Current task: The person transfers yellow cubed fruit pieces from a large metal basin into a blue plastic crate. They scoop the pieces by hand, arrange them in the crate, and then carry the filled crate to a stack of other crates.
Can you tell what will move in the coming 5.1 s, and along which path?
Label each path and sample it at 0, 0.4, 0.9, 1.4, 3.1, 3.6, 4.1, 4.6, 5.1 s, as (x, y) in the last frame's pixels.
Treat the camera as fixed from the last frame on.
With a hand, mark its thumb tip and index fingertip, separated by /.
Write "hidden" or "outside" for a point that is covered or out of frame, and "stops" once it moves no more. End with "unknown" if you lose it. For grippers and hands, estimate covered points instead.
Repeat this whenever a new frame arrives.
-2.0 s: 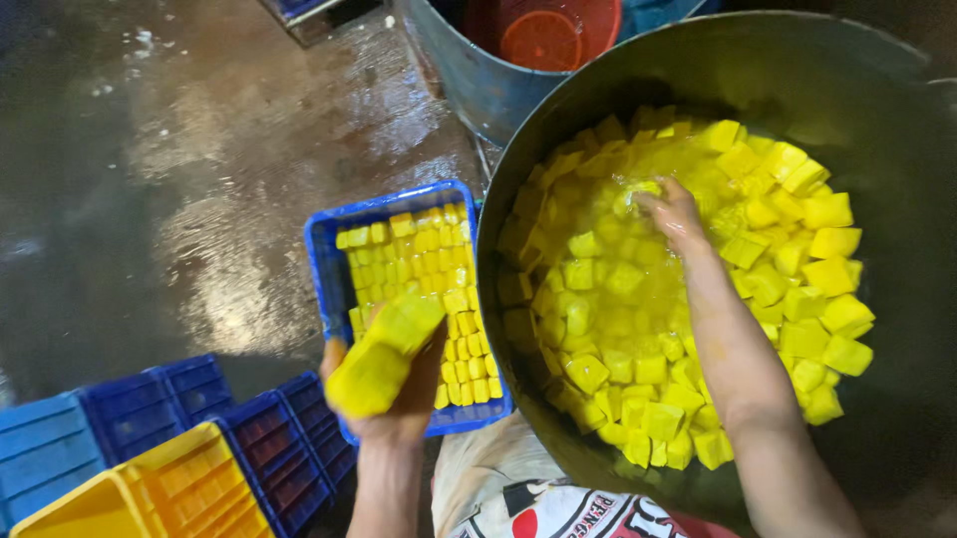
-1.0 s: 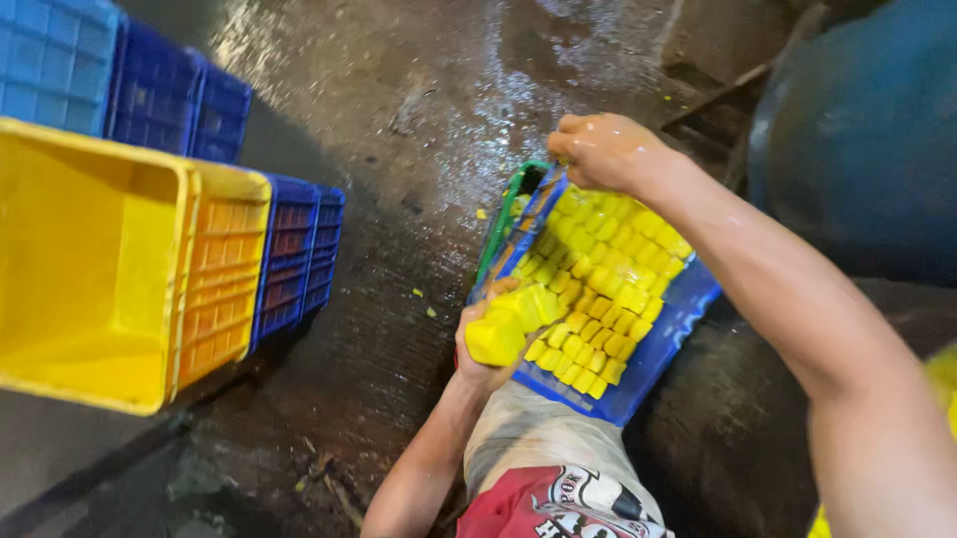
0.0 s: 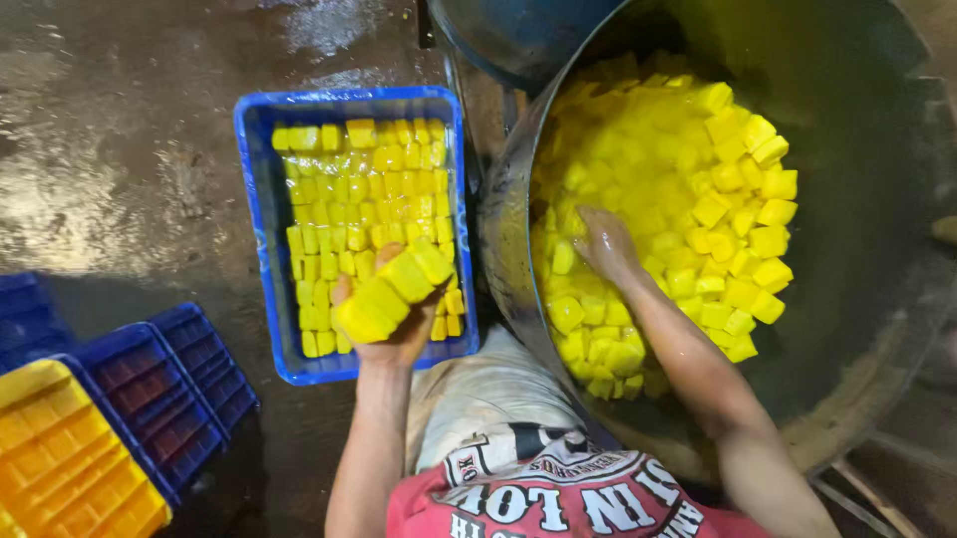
stack of yellow cubes: (393, 291) (454, 247) (411, 215) (348, 261) hidden hidden hidden hidden hidden
small handful of yellow cubes: (576, 226) (583, 257) (387, 197) (325, 212) hidden hidden hidden hidden hidden
stack of yellow cubes: hidden hidden hidden hidden hidden (682, 139) (659, 127) (471, 221) (433, 225)
small handful of yellow cubes: hidden hidden hidden hidden hidden hidden hidden (584, 251) (410, 198)
left hand: (336, 277)/(392, 253) (419, 225)/(449, 206) (375, 208)/(414, 190) (373, 277)/(367, 237) (561, 159)/(569, 172) (647, 119)/(647, 122) (627, 87)/(679, 88) (442, 189)/(463, 175) (397, 221)/(434, 215)
right hand: (577, 239)/(585, 207) (592, 275)/(592, 222) (381, 176)/(380, 189) (313, 231)/(336, 200) (604, 241)/(596, 216) (711, 159)/(701, 131) (629, 218)/(631, 199) (579, 264)/(572, 214) (403, 185)/(400, 197)

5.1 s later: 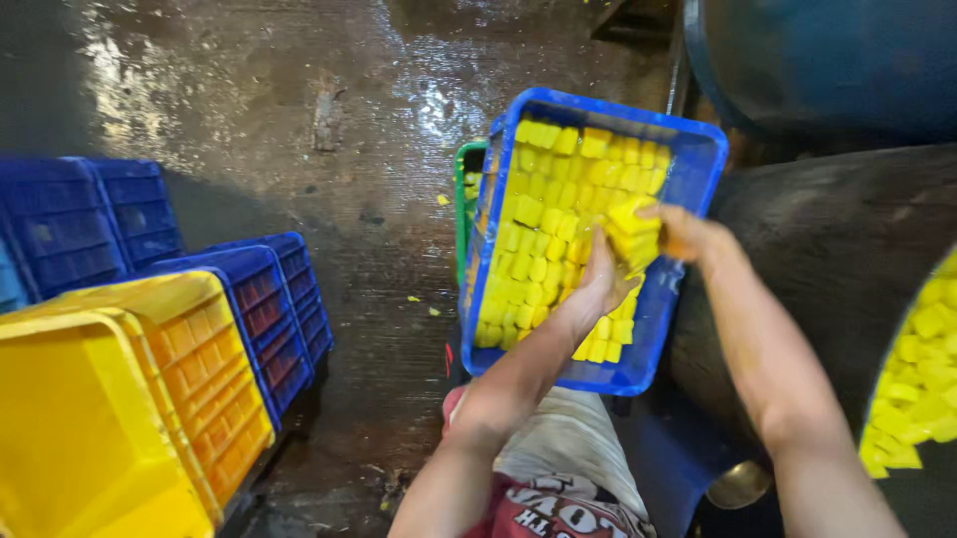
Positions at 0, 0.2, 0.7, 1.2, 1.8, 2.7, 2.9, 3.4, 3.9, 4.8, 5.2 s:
stack of yellow cubes: (628, 247) (584, 300) hidden hidden hidden hidden hidden hidden hidden hidden hidden
small handful of yellow cubes: (634, 221) (608, 213) hidden hidden hidden hidden hidden hidden hidden hidden hidden
stack of yellow cubes: hidden hidden hidden hidden hidden (780, 283) (843, 256) outside outside (543, 206) hidden
small handful of yellow cubes: hidden hidden hidden hidden (804, 285) (846, 236) outside outside hidden hidden hidden
small handful of yellow cubes: hidden hidden hidden hidden hidden hidden hidden hidden (899, 341) (567, 153) (544, 173)
left hand: (596, 235)/(625, 235) (576, 279)/(594, 289) (593, 279)/(621, 244) (904, 336)/(931, 314) (705, 291)/(717, 279) (799, 289)/(779, 272) (865, 257)/(845, 249) outside outside (559, 222)/(545, 194) (554, 216)/(553, 191)
right hand: (639, 209)/(614, 214) (599, 212)/(616, 201) (687, 232)/(679, 204) (791, 301)/(796, 290) (810, 306)/(802, 287) (849, 252)/(845, 225) outside outside (894, 343)/(888, 319) (559, 151)/(553, 165) (540, 188)/(557, 160)

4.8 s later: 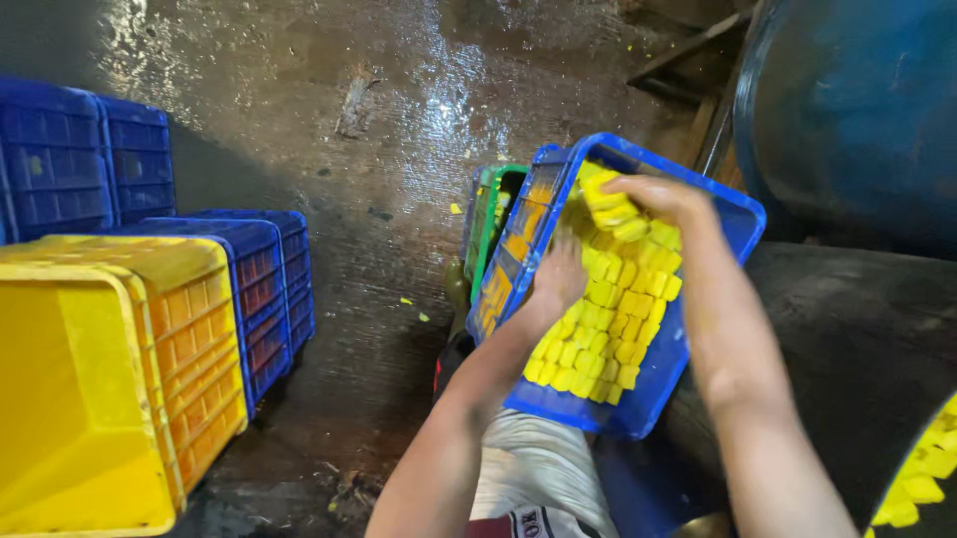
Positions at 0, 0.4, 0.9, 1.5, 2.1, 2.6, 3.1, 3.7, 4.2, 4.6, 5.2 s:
small handful of yellow cubes: (610, 202) (587, 216) hidden hidden hidden hidden hidden hidden hidden hidden hidden
stack of yellow cubes: hidden hidden hidden hidden hidden hidden (848, 338) outside (882, 414) (654, 335) (581, 344)
small handful of yellow cubes: hidden hidden hidden hidden (855, 357) (903, 385) (954, 401) hidden hidden hidden hidden
small handful of yellow cubes: hidden hidden hidden hidden hidden hidden hidden hidden outside (679, 335) (642, 263)
left hand: (589, 265)/(580, 235) (582, 257)/(585, 233) (658, 257)/(653, 231) (752, 378)/(752, 369) (734, 376)/(741, 365) (743, 320)/(748, 298) (873, 329)/(860, 329) outside (876, 380)/(902, 371) (635, 307)/(667, 304) (597, 326)/(591, 331)
right hand: (604, 198)/(593, 209) (582, 230)/(599, 206) outside (775, 370)/(784, 341) (847, 366)/(868, 342) (923, 394)/(914, 374) outside (792, 352)/(796, 334) outside (683, 347)/(653, 324) (618, 260)/(641, 244)

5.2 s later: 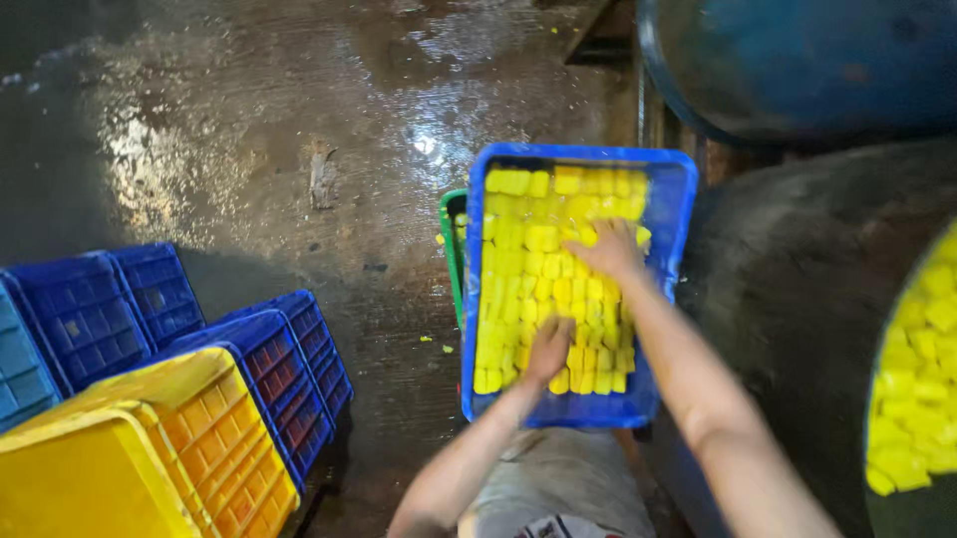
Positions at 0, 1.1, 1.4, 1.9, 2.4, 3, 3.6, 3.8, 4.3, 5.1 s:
stack of yellow cubes: hidden hidden hidden hidden (954, 300) (627, 340) (541, 242) hidden hidden hidden
handful of yellow cubes: hidden hidden (816, 306) (786, 235) outside (637, 374) (592, 261) (538, 207) hidden hidden
left hand: (573, 314)/(573, 320) (733, 303)/(726, 286) (687, 311)/(680, 293) (732, 321)/(730, 290) outside/(955, 265) (594, 292)/(613, 274) (548, 244)/(523, 211) (545, 255)/(518, 221) (537, 241)/(522, 197) (730, 316)/(725, 284)
right hand: (568, 245)/(591, 220) (754, 327)/(748, 307) (817, 327)/(799, 280) (781, 246)/(795, 210) outside (632, 395)/(608, 319) (585, 241)/(576, 251) (518, 209)/(535, 191) (714, 297)/(700, 277) (761, 294)/(757, 267)

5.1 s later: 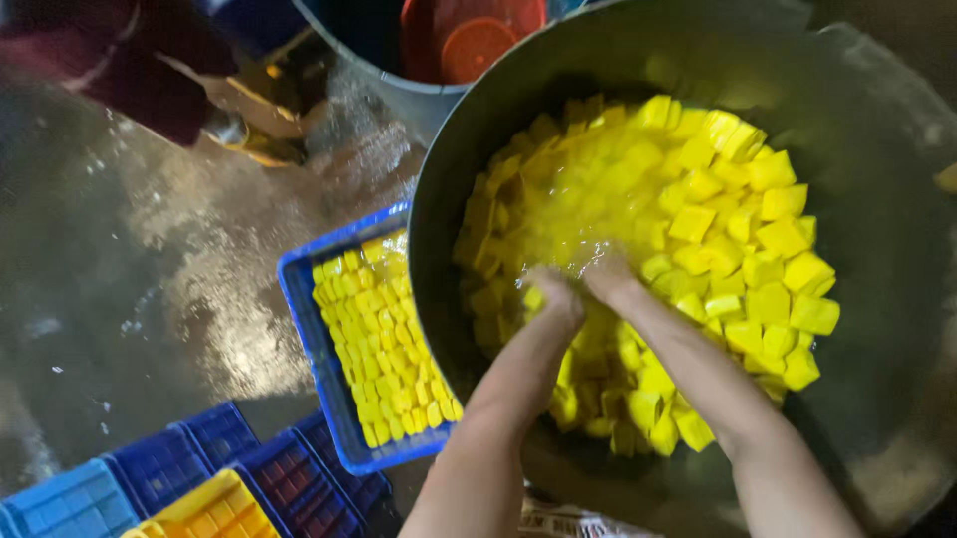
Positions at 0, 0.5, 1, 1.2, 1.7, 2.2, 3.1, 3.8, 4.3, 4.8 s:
stack of yellow cubes: hidden hidden (564, 185) (576, 177) (535, 153) (334, 350) (395, 364) (435, 367) (446, 366) hidden
small handful of yellow cubes: hidden (642, 175) (634, 159) (639, 148) hidden hidden hidden hidden hidden hidden
small handful of yellow cubes: hidden hidden hidden hidden hidden (582, 245) (576, 293) (438, 352) (425, 260) hidden
left hand: (568, 301)/(558, 274) (573, 316)/(567, 292) (561, 174)/(574, 171) (576, 163)/(574, 152) (477, 141)/(516, 127) (283, 356)/(315, 315) (361, 350)/(390, 332) (413, 341)/(442, 324) (421, 348)/(454, 343) (403, 279)/(403, 241)
right hand: (597, 269)/(585, 247) (638, 189)/(634, 173) (631, 164)/(641, 145) (631, 145)/(626, 132) (603, 190)/(616, 153) (585, 259)/(576, 237) (595, 281)/(565, 265) (431, 343)/(434, 340) (412, 275)/(424, 245) (386, 321)/(380, 299)

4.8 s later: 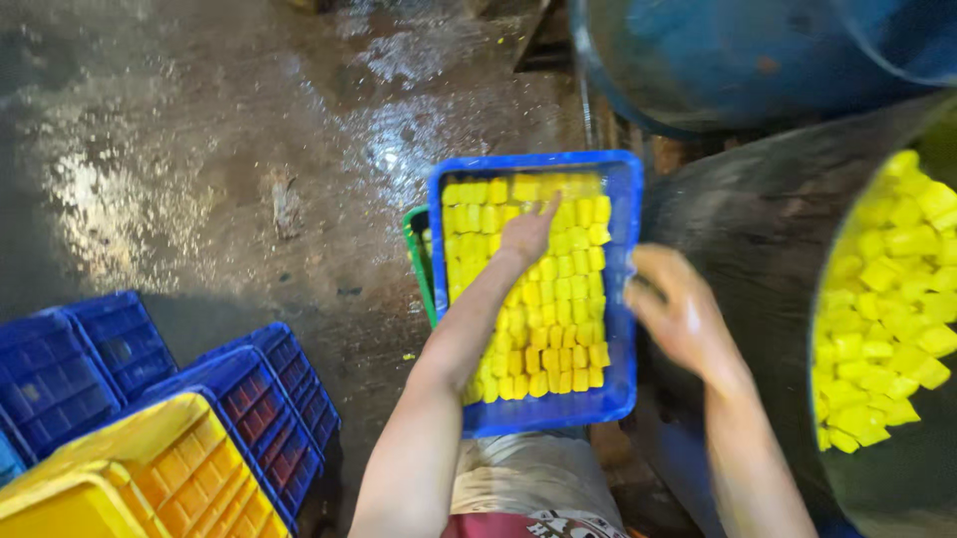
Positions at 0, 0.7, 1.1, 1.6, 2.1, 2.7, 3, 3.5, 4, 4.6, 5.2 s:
stack of yellow cubes: hidden hidden hidden hidden (744, 250) (946, 221) (839, 292) (594, 363) (437, 476) (525, 404) (597, 405)
small handful of yellow cubes: hidden hidden (767, 251) (789, 224) (895, 239) hidden hidden hidden hidden hidden hidden
yellow cube piece: hidden hidden hidden hidden hidden hidden (880, 300) (724, 356) (405, 283) hidden hidden
left hand: (537, 234)/(553, 192) (857, 284)/(889, 250) (687, 283)/(679, 268) (675, 275)/(664, 260) (765, 238)/(751, 237) (928, 185)/outside (813, 256)/(874, 253) (568, 345)/(594, 318) (407, 473)/(425, 430) (494, 385)/(529, 357) (567, 390)/(601, 360)
right hand: (640, 305)/(642, 278) (748, 298)/(745, 280) (765, 263)/(765, 238) (798, 230)/(790, 208) (912, 244)/(888, 220) (811, 282)/(818, 270) (893, 295)/(872, 276) (698, 373)/(683, 324) (422, 274)/(392, 275) (881, 259)/(892, 237) (821, 277)/(811, 263)

